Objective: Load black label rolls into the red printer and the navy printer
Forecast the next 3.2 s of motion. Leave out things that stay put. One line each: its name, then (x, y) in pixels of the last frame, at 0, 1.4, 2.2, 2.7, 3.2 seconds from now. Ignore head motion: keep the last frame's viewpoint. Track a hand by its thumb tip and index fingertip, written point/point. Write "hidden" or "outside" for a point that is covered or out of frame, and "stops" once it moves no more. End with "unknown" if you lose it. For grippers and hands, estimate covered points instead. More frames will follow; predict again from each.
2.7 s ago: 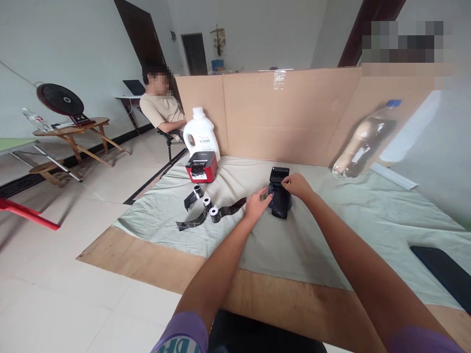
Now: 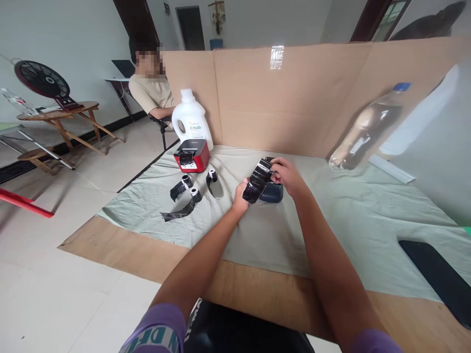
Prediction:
navy label printer: (272, 190) (271, 181) (271, 186) (272, 187) (321, 181)
black label roll: (260, 176) (271, 185) hidden hidden hidden
left hand: (249, 177)/(257, 183) (273, 196)/(274, 196) (273, 199)/(275, 199) (261, 187)/(263, 181) (317, 187)/(313, 182)
right hand: (270, 169)/(272, 166) (272, 177)/(278, 168) (270, 182)/(274, 174) (281, 174)/(275, 182) (346, 170)/(321, 173)

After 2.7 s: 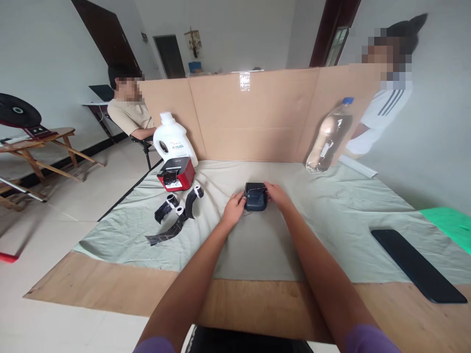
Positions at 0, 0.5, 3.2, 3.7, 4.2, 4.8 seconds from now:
navy label printer: (255, 196) (296, 186) (334, 187) stops
red label printer with black lid: (176, 175) (176, 175) (247, 190) stops
left hand: (245, 197)/(246, 192) (295, 191)/(292, 187) (231, 191)/(231, 179) (235, 194)/(233, 180) (236, 195)/(236, 184) (236, 194)/(235, 193)
right hand: (262, 182)/(258, 190) (317, 173)/(298, 178) unknown

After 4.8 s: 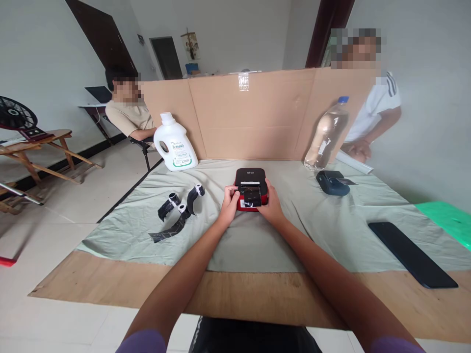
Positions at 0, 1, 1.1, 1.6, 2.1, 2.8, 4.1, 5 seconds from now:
red label printer with black lid: (251, 189) (251, 191) (250, 188) (250, 187) (249, 185) (246, 177) (251, 180) (251, 186)
black label roll: (174, 199) (174, 199) (174, 199) (174, 199) (174, 199) (174, 199) (225, 192) (249, 180)
black label roll: hidden (250, 194) (250, 194) (252, 191) (246, 180) (172, 168) (187, 185) (187, 185)
right hand: (254, 202)/(264, 179) (253, 202)/(266, 178) (254, 202)/(264, 179) (254, 181)/(248, 181) (248, 183)/(250, 179) (181, 174)/(185, 168) (214, 186)/(205, 175) (251, 176)/(243, 170)

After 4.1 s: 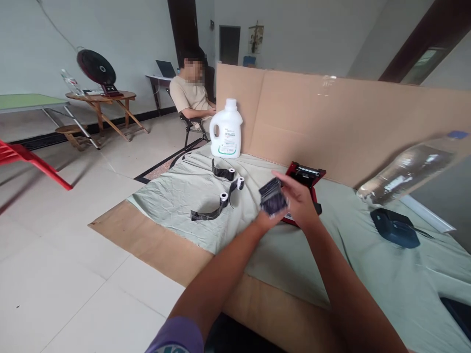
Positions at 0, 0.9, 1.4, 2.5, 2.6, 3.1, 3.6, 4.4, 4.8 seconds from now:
red label printer with black lid: (304, 193) (302, 199) (302, 199) (303, 200) (303, 200) (301, 199) (301, 201) (300, 204) (298, 204)
black label roll: (272, 196) (295, 191) (296, 192) (299, 198) (299, 198) (300, 198) (301, 200) hidden hidden
left hand: (284, 195)/(286, 193) (291, 208)/(289, 193) (291, 208)/(288, 192) (297, 212)/(301, 201) (296, 212)/(301, 199) (302, 213)/(305, 200) (302, 216)/(307, 208) (297, 215)/(303, 201) (288, 205)/(289, 187)
right hand: (276, 189)/(269, 174) (303, 188)/(294, 178) (303, 192)/(298, 183) (302, 197)/(295, 197) (306, 201)/(296, 199) (316, 176)/(319, 169) (324, 177)/(319, 179) (316, 198)/(315, 189) (315, 198)/(315, 189)

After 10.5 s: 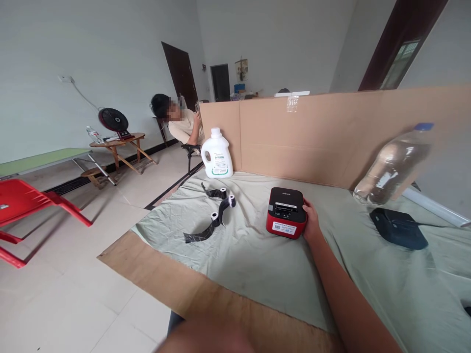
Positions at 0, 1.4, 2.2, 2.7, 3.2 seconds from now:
red label printer with black lid: (286, 213) (285, 213) (215, 180) stops
right hand: (302, 206)/(300, 198) (288, 226)/(299, 204) (212, 187)/(219, 177) (280, 209)/(286, 198) (380, 230)/(411, 236)

